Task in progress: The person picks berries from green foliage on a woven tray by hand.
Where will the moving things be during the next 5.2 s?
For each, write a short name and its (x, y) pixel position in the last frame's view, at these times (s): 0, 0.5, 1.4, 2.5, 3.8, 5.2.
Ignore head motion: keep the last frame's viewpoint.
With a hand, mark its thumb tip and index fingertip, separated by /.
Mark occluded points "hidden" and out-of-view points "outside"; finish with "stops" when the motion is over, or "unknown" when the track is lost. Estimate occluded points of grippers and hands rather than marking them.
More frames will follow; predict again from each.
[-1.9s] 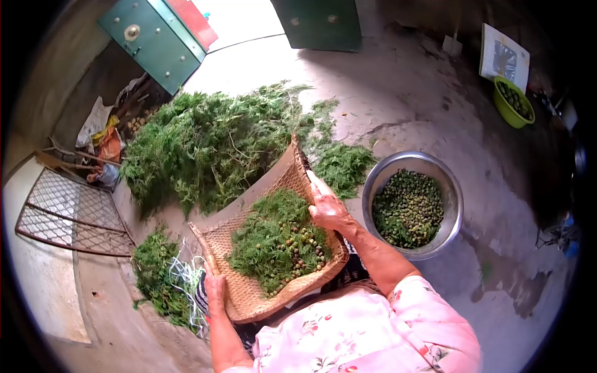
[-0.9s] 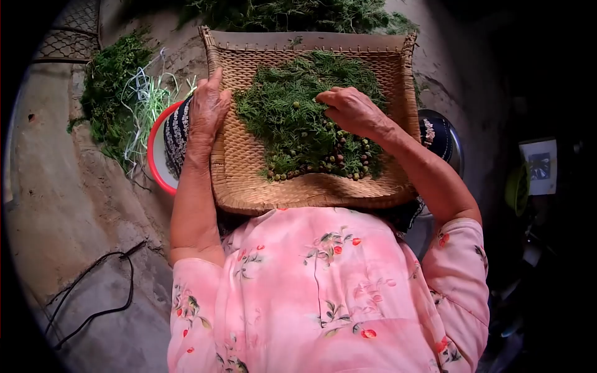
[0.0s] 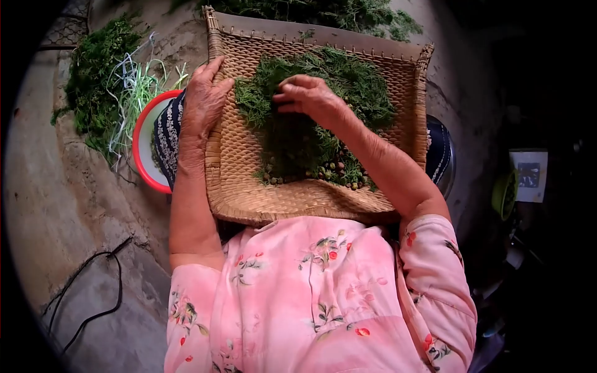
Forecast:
clump of green foliage sprigs: (314, 107) (314, 107) (312, 103) (308, 103) (313, 98) (311, 96)
right hand: (285, 84)/(280, 86) (307, 104)/(300, 102) (304, 80)/(302, 75) (323, 56)/(314, 50) (327, 68)/(327, 67) (301, 75)/(303, 67)

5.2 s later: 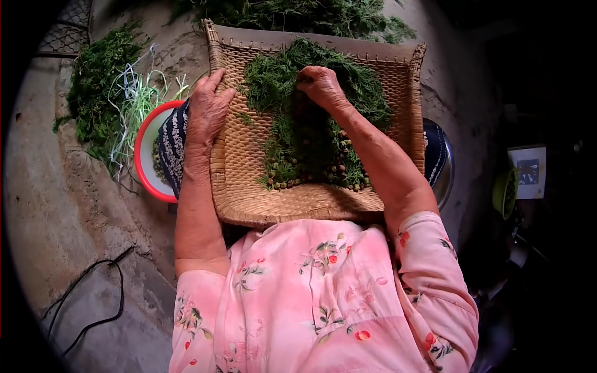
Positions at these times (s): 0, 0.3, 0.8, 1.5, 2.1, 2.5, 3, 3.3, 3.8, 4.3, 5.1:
handful of green berries: hidden (330, 66) hidden hidden (349, 60) (343, 65) (336, 72) hidden hidden hidden hidden
right hand: (300, 82)/(302, 75) (332, 51)/(326, 46) (332, 63)/(327, 62) (311, 81)/(309, 77) (356, 50)/(349, 46) (329, 82)/(328, 72) (338, 59)/(331, 55) (325, 81)/(320, 74) (311, 100)/(309, 90) (303, 105)/(299, 97) (295, 97)/(291, 89)

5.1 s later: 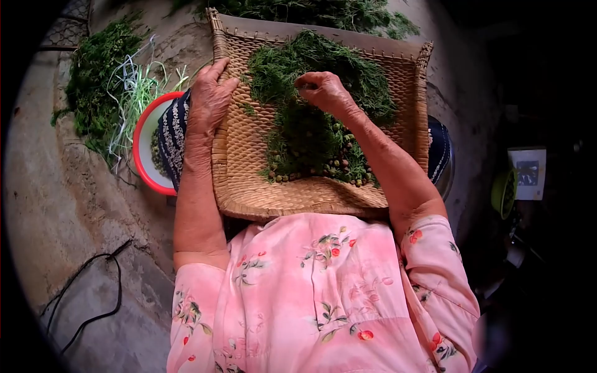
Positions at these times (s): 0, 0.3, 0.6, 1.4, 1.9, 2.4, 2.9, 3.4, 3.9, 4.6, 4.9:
clump of green foliage sprigs: (314, 98) (314, 98) (314, 98) (314, 98) (315, 95) (320, 100) (316, 101) (311, 100) (301, 97) (293, 97) (290, 97)
left hand: (235, 78)/(226, 58) (234, 79)/(226, 59) (234, 79)/(224, 60) (234, 79)/(227, 59) (234, 77)/(227, 59) (261, 76)/(279, 54) (288, 85)/(297, 71) (316, 94)/(318, 92) (269, 72)/(265, 68) (287, 79)/(294, 72) (294, 87)/(302, 82)
right hand: (299, 89)/(295, 81) (296, 99)/(294, 88) (325, 85)/(321, 81) (445, 82)/(448, 70) (314, 66)/(310, 58) (374, 100)/(364, 98) (376, 93)/(364, 87) (374, 88)/(364, 75) (381, 75)/(376, 63) (374, 73)/(371, 61) (374, 72)/(372, 59)

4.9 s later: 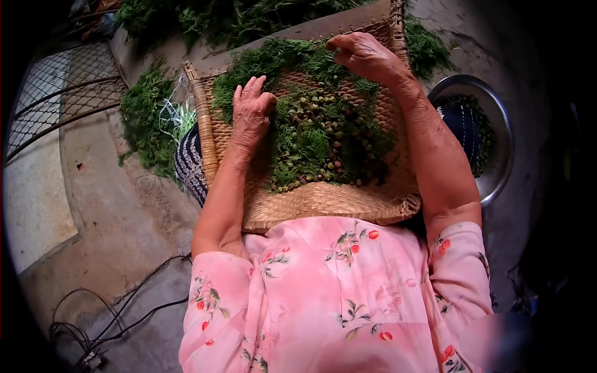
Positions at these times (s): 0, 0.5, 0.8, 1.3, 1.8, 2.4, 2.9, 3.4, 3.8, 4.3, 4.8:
left hand: (268, 103)/(272, 97) (279, 127)/(277, 128) (192, 29)/(195, 25) (324, 86)/(320, 79) (314, 81)/(316, 76) (340, 79)/(336, 74) (311, 68)/(316, 66) (317, 86)/(312, 82) (318, 85)/(315, 82) (331, 89)/(325, 89) (327, 89)/(322, 90)
right hand: (334, 56)/(328, 42) (333, 55)/(327, 43) (334, 44)/(332, 32) (336, 32)/(336, 23) (336, 34)/(333, 24) (334, 31)/(332, 22) (333, 31)/(331, 20) stops

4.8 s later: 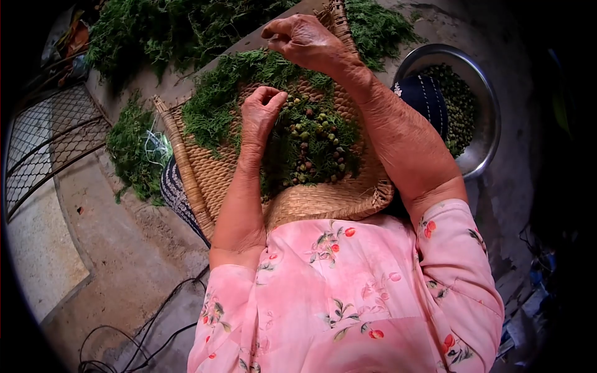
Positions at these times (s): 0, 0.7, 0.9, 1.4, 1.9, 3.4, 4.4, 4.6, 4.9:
handful of green berries: hidden hidden hidden (263, 91) (265, 85) (288, 53) (295, 46) (292, 53) (298, 44)
left hand: (283, 93)/(280, 95) (274, 83)/(278, 84) (301, 89)/(291, 91) (252, 77)/(257, 78) (234, 70)/(260, 66) (226, 57)/(224, 35) (240, 77)/(237, 70) (250, 37)/(243, 26) (261, 63)/(260, 52)
right hand: (266, 40)/(263, 29) (267, 40)/(263, 30) (266, 41)/(262, 30) (263, 42)/(261, 33) (270, 54)/(264, 44) (280, 24)/(268, 41) (284, 21)/(274, 30) (279, 23)/(269, 36) (286, 18)/(273, 32)

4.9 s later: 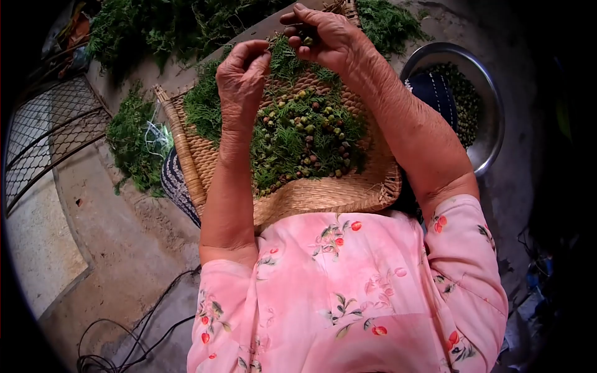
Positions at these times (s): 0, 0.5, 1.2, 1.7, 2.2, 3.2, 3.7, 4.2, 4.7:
handful of green berries: (307, 35) (306, 35) (300, 48) (302, 40) (300, 49) (307, 34) (306, 48) (302, 41) (304, 38)
left hand: (269, 54)/(268, 43) (284, 96)/(279, 90) (286, 42)/(283, 29) (263, 113)/(256, 109) (258, 50)/(250, 37) (265, 110)/(268, 105) (243, 90)/(246, 81) (266, 45)/(264, 32) (268, 88)/(265, 85)
right hand: (296, 9)/(282, 23) (297, 9)/(285, 21) (283, 15)/(275, 38) (286, 13)/(276, 30) (283, 18)/(274, 38) (295, 12)/(281, 21) (299, 17)/(285, 31) (297, 12)/(283, 32) (297, 10)/(285, 26)

